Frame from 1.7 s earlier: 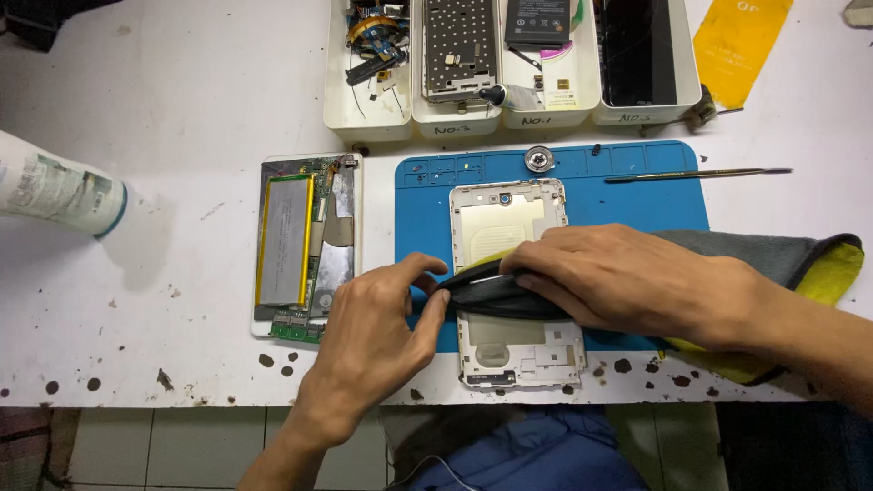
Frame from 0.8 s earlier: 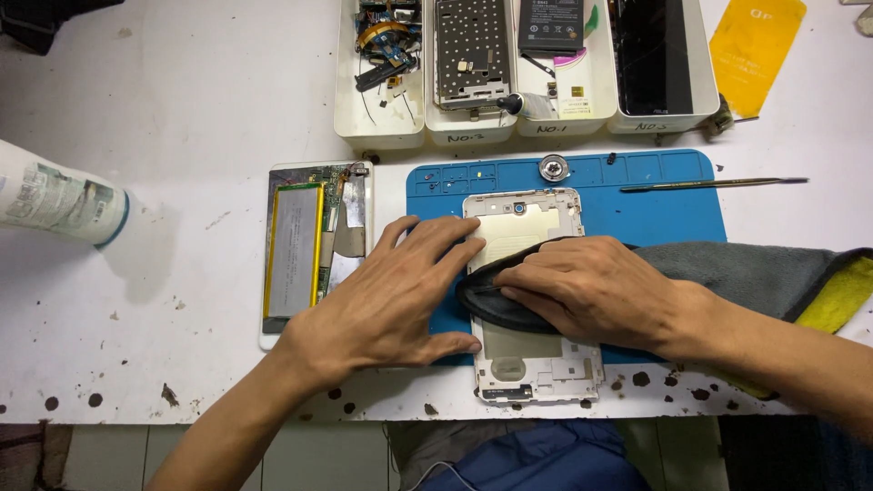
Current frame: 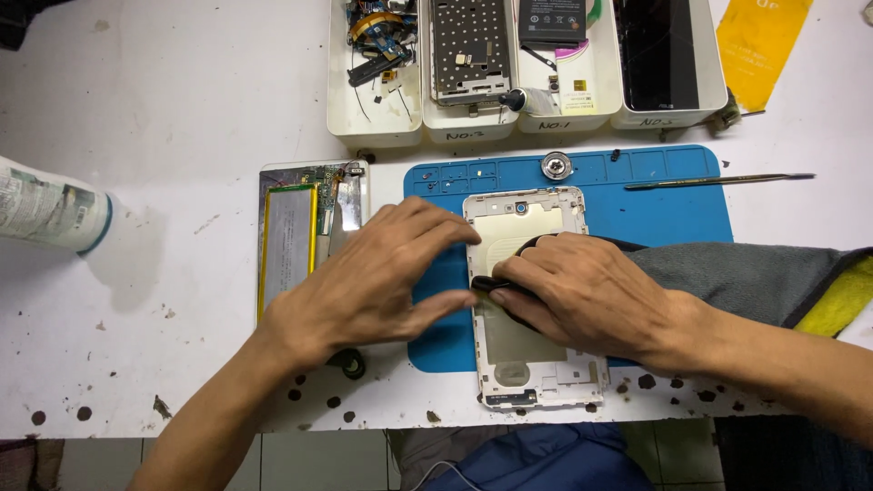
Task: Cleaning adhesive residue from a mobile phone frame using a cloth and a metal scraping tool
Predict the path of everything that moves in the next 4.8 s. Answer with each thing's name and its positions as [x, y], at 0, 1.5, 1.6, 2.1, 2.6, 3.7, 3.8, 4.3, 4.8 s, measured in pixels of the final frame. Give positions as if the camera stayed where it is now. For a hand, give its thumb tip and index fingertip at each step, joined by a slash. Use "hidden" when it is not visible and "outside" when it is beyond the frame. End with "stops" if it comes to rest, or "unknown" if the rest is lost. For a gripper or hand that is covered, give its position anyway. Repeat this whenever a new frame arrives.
grey and yellow microfiber cloth: [730, 292] [715, 288] stops
left hand: [471, 301]/[475, 243] [475, 356]/[472, 227] [476, 356]/[473, 228] [476, 354]/[467, 215] stops

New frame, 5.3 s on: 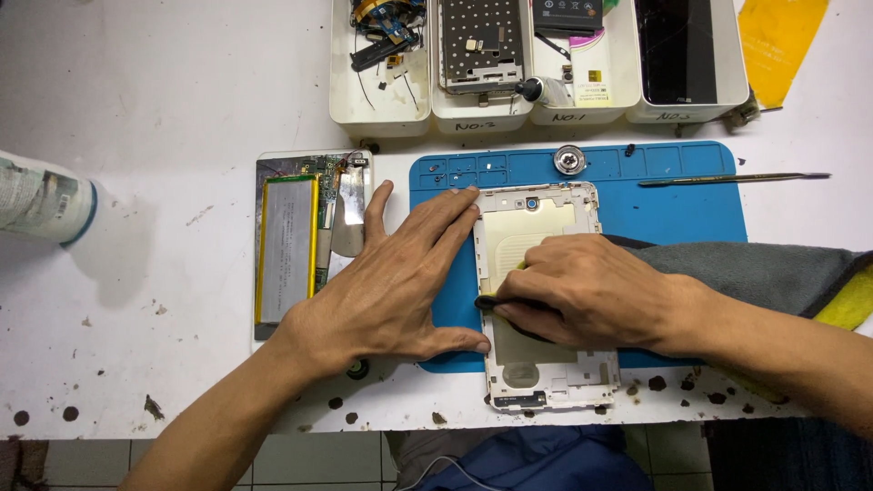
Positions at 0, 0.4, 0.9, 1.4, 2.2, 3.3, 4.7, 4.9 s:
right hand: [502, 309]/[504, 298] [502, 314]/[522, 303] [497, 300]/[515, 289] [497, 293]/[513, 283] [502, 321]/[520, 310] [497, 292]/[513, 284] [499, 281]/[517, 277] [502, 322]/[525, 318]

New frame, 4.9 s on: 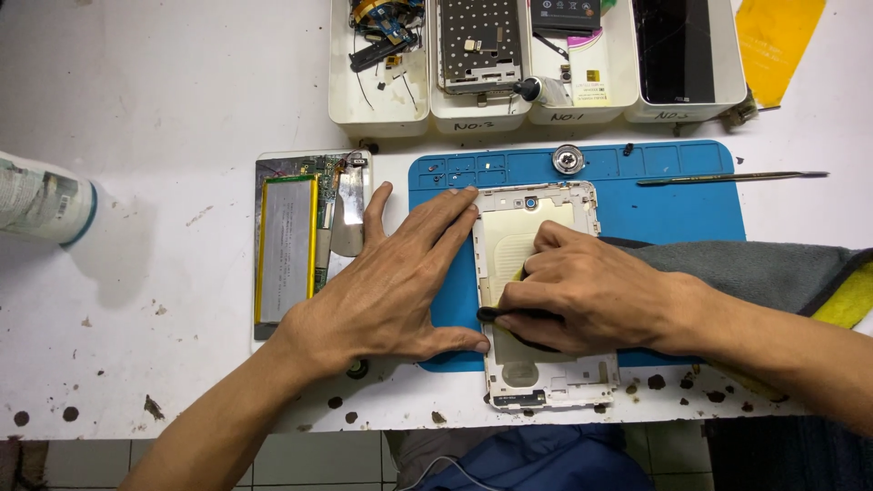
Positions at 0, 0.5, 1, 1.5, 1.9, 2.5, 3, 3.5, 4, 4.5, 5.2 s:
right hand: [501, 319]/[524, 315] [499, 317]/[517, 310] [495, 291]/[520, 287] [495, 284]/[521, 280] [492, 298]/[515, 294] [495, 293]/[523, 289] [492, 316]/[515, 312] [495, 330]/[528, 322] [489, 309]/[522, 303] [493, 285]/[521, 281] [496, 310]/[502, 305]

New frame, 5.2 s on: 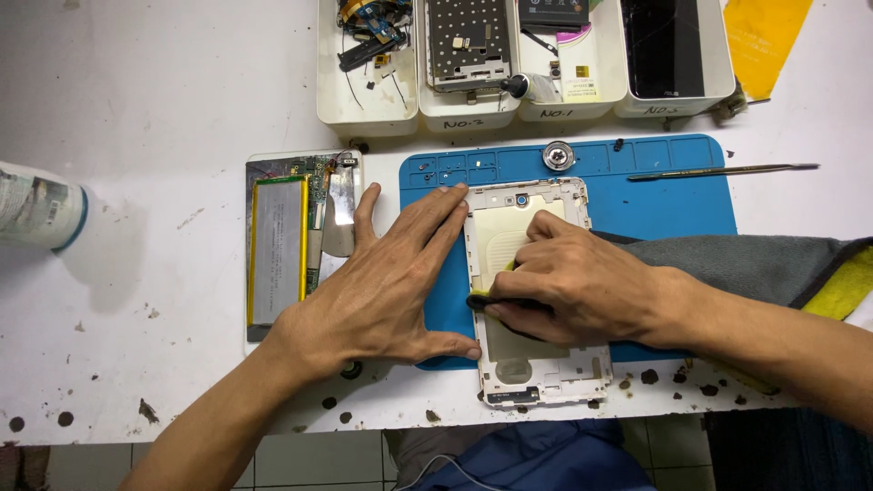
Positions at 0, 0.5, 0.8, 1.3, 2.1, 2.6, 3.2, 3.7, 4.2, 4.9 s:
grey and yellow microfiber cloth: [726, 280] [720, 280] [719, 278] [723, 283] [763, 293] [781, 297] [770, 305] [780, 297] stops
small black screwdriver: hidden hidden hidden hidden hidden hidden hidden [858, 242] [860, 260] [640, 286]
left hand: [474, 362]/[467, 202] [476, 361]/[469, 204] [475, 360]/[468, 203] [475, 359]/[466, 204] [444, 312]/[474, 277] [443, 312]/[480, 287] [445, 300]/[472, 282] [420, 226]/[431, 231] [405, 232]/[417, 221] [444, 243]/[475, 241]
right hand: [488, 308]/[494, 304] [487, 277]/[507, 271] [484, 287]/[508, 282] [483, 274]/[505, 268] unknown

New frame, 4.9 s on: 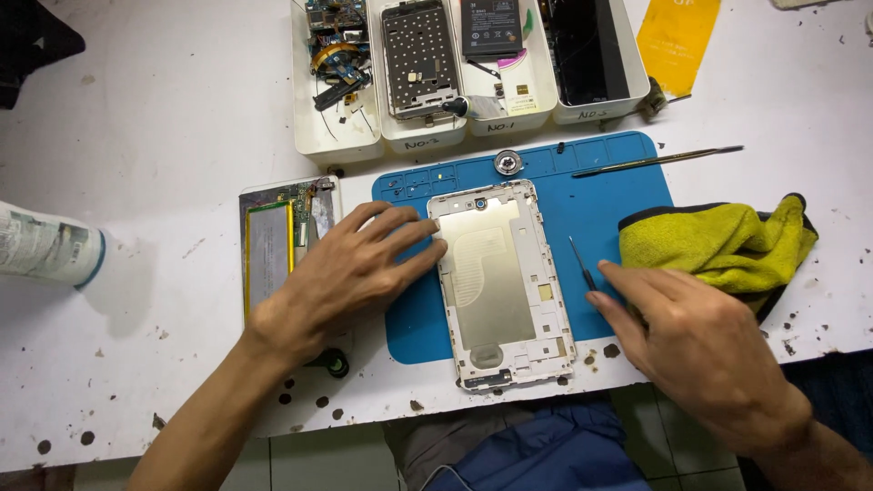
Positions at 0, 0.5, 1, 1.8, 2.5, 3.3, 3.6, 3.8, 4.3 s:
grey and yellow microfiber cloth: [716, 252] [765, 239] [745, 241] stops
long metal scraping tool: [659, 161] [659, 161] [658, 166] [582, 261] [649, 197] [608, 338] [607, 339] [607, 340] [590, 346]
small black screwdriver: [582, 267] [571, 288] [571, 288] [571, 288] [612, 207] [594, 167] stops
left hand: [410, 249]/[436, 244] [419, 258]/[422, 273] [432, 290]/[418, 290] [426, 301]/[427, 312] [429, 301]/[431, 317] [444, 345]/[444, 305] stops
right hand: [592, 308]/[604, 263] [739, 226]/[745, 189] [680, 171]/[681, 158] [566, 280]/[586, 258] [620, 198]/[609, 213] [548, 342]/[542, 329] [551, 338]/[539, 328] [551, 339]/[537, 330] [535, 343]/[523, 325]

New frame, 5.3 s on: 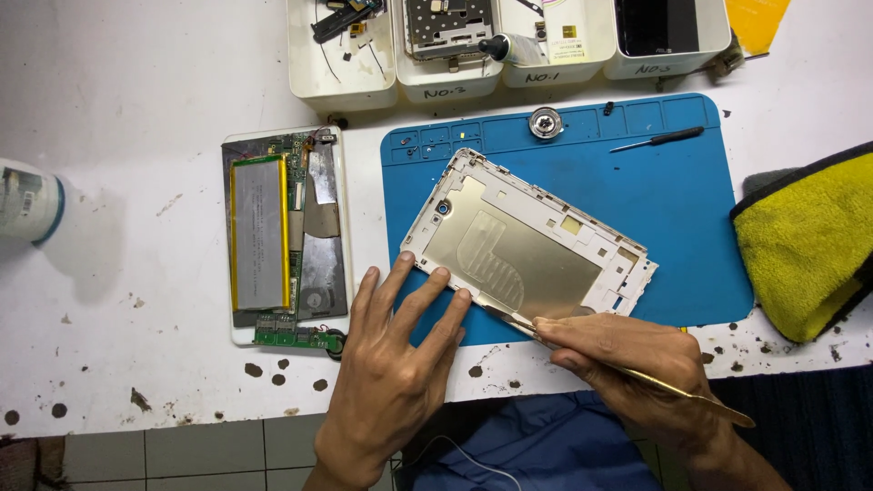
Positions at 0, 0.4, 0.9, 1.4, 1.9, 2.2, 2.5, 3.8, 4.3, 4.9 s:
long metal scraping tool: [617, 366] [616, 366] [616, 359] [621, 355] [614, 374] [595, 397] [595, 398] [597, 399] [613, 387] [615, 377]
left hand: [461, 331]/[470, 291] [461, 330]/[470, 292] [461, 329]/[468, 292] [461, 328]/[468, 289] [461, 328]/[453, 284] stops
right hand: [552, 360]/[542, 327] [549, 360]/[541, 327] [553, 353]/[542, 321] [559, 351]/[545, 320] [548, 358]/[537, 335] [536, 366]/[527, 352] [542, 367]/[532, 350] [536, 378]/[528, 350] [556, 367]/[545, 342] [553, 358]/[539, 337]

